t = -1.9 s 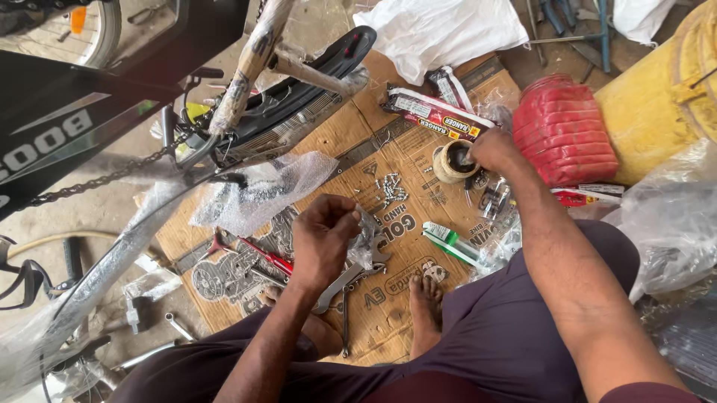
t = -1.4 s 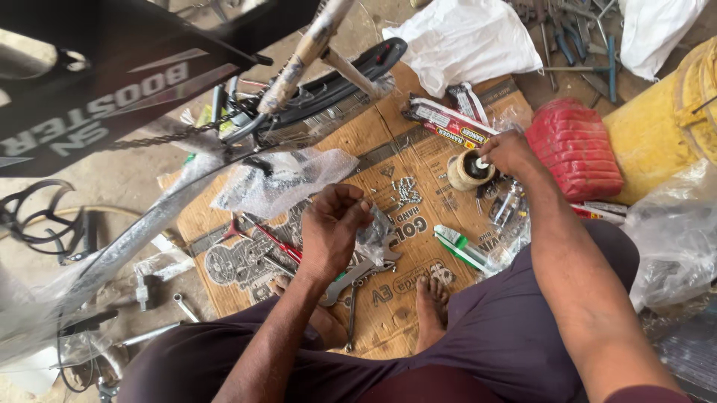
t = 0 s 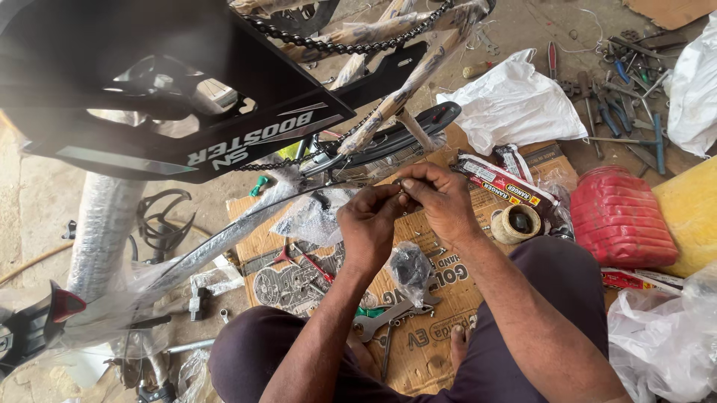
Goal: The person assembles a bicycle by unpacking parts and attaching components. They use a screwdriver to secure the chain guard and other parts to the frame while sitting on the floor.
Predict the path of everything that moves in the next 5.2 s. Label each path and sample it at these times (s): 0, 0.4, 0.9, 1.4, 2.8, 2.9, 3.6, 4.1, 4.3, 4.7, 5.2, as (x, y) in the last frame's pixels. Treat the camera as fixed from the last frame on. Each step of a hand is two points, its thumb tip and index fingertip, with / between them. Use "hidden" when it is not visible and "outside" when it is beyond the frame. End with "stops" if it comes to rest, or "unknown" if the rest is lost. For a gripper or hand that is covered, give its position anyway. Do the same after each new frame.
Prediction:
black Booster chain guard: (190, 90) (190, 90) (167, 103) (145, 147) (159, 165) (160, 166) (166, 175) (168, 165) (170, 151) (173, 124) (177, 107)
small silver screw: (401, 187) (386, 190) (412, 91) (396, 88) hidden hidden hidden hidden hidden hidden hidden
left hand: (401, 198)/(399, 191) (378, 195)/(379, 187) (393, 111)/(372, 68) (369, 86)/(366, 76) (386, 93)/(383, 78) (387, 98)/(382, 84) (389, 97)/(387, 78) (391, 127)/(399, 126) (389, 108)/(408, 97) (389, 129)/(391, 120) (349, 111)/(357, 112)
right hand: (407, 185)/(400, 178) (392, 196)/(383, 184) (418, 96)/(422, 82) (397, 97)/(402, 82) (406, 92)/(412, 78) (408, 91)/(412, 82) (408, 96)/(409, 92) (403, 83)/(426, 84) (398, 80)/(417, 79) (393, 74)/(418, 56) (398, 66)/(401, 61)

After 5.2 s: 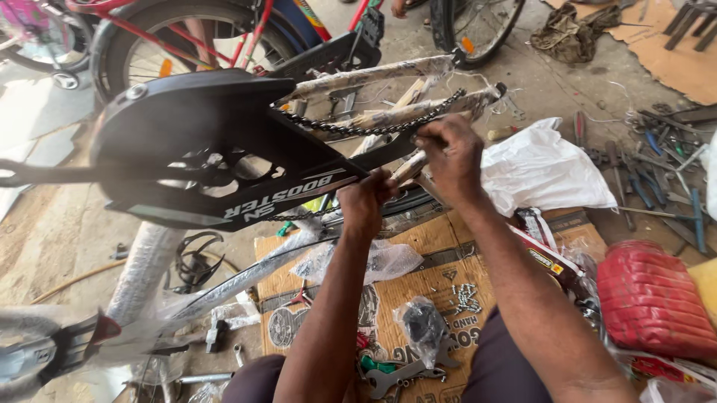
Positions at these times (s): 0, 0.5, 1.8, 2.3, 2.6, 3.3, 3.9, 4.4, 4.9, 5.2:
black Booster chain guard: (224, 154) (206, 173) (218, 182) (223, 182) stops
left hand: (373, 169)/(381, 169) (390, 149)/(397, 148) (396, 139)/(409, 128) (412, 143)/(416, 140) (404, 140)/(407, 143) (411, 142)/(417, 139) (410, 140)/(414, 130) (418, 147)/(416, 142) (411, 149)/(414, 141) (410, 141)/(414, 135)
right hand: (418, 136)/(421, 133) (418, 149)/(437, 100) (416, 155)/(441, 105) stops

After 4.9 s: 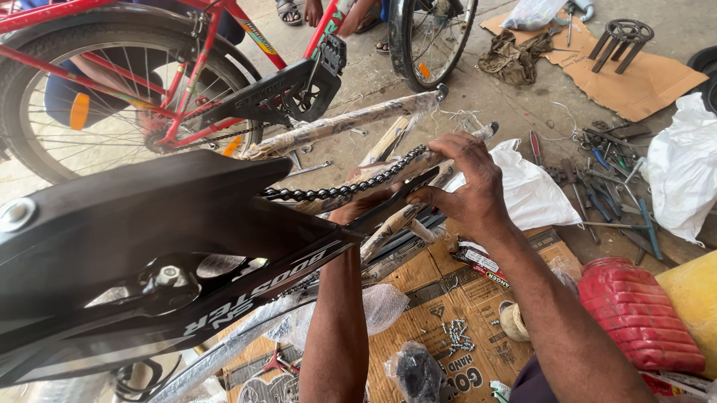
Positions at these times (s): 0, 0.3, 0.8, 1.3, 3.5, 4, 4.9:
red-handled screwdriver: hidden hidden hidden hidden (364, 401) (300, 373) (505, 276)
black Booster chain guard: (177, 249) (177, 249) (177, 248) (176, 246) (209, 256) (171, 243) (188, 234)
left hand: (388, 185)/(389, 175) (391, 180)/(393, 171) (389, 194)/(390, 183) (379, 194)/(381, 183) (370, 191)/(379, 189) (396, 225)/(393, 214) (422, 183)/(404, 164)
right hand: (409, 202)/(431, 146) (409, 201)/(432, 145) (409, 201)/(431, 145) (410, 200)/(432, 144) (416, 214)/(432, 210) (322, 401)/(324, 400) (523, 299)/(534, 266)

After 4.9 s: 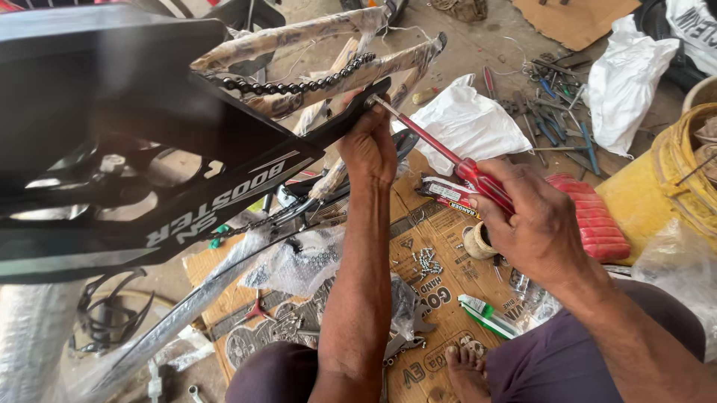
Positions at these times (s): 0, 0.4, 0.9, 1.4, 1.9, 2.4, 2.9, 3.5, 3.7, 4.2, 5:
red-handled screwdriver: (454, 159) (449, 158) (445, 167) (441, 167) (442, 168) (434, 169) (442, 168) (465, 190) (462, 190) (459, 188) (446, 170)
black Booster chain guard: (134, 151) (140, 157) (140, 162) (141, 162) (138, 167) (135, 164) (192, 165) (119, 163) stops
left hand: (379, 111)/(360, 92) (387, 112)/(368, 97) (383, 114)/(363, 99) (378, 106)/(363, 100) (378, 121)/(358, 103) (372, 115)/(353, 101) (375, 132)/(373, 123) (367, 326)/(367, 326) (332, 339)/(332, 342) (335, 354)/(325, 362) (349, 319)/(342, 327)
right hand: (476, 197)/(483, 163) (495, 200)/(474, 176) (475, 209)/(483, 183) (467, 188)/(464, 178) (461, 201)/(473, 181) (450, 223)/(455, 184) (454, 203)/(464, 182) (453, 199)/(469, 190) (457, 201)/(469, 183) (460, 211)/(469, 194) (437, 194)/(449, 179)

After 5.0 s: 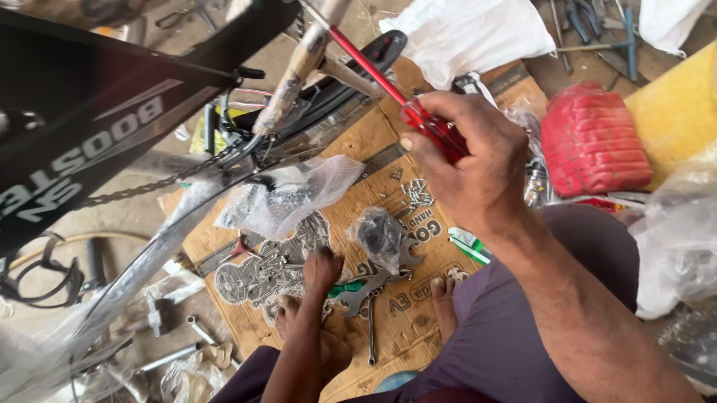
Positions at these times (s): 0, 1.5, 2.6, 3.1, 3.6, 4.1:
red-handled screwdriver: (398, 97) (401, 97) (406, 84) (393, 94) (386, 88) (401, 85)
left hand: (339, 251)/(333, 257) (230, 69)/(246, 47) (237, 66)/(266, 30) (235, 72)/(268, 29) (228, 71)/(267, 25) (219, 78)/(268, 31)
right hand: (405, 125)/(421, 104) (415, 141)/(433, 102) (442, 111)/(427, 89) (425, 135)/(432, 92) (422, 138)/(430, 90) (443, 127)/(432, 94)

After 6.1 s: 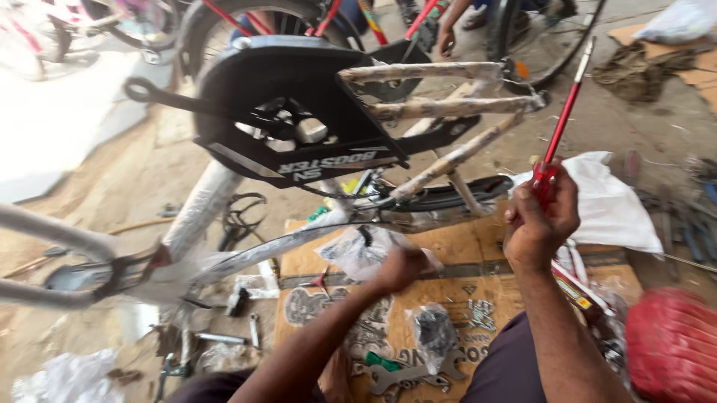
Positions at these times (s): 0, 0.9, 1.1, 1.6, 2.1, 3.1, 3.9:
red-handled screwdriver: (555, 143) (451, 244) (420, 223) (275, 218) (262, 222) (266, 220) (256, 221)
plastic-wrapped bicycle frame: (286, 174) (278, 190) (259, 178) (217, 172) stops
black Booster chain guard: (294, 112) (320, 132) (328, 115) (315, 133) stops
left hand: (425, 262)/(421, 263) (367, 208)/(357, 197) (355, 235)/(346, 216) (264, 240)/(270, 236) (248, 252)/(248, 240) (245, 248)/(257, 252) (252, 249)/(247, 245)
right hand: (520, 189)/(542, 168) (444, 266)/(458, 234) (407, 258)/(416, 228) (281, 209)/(275, 201) (274, 188)/(275, 178) (288, 175)/(289, 163) (286, 174)/(283, 168)

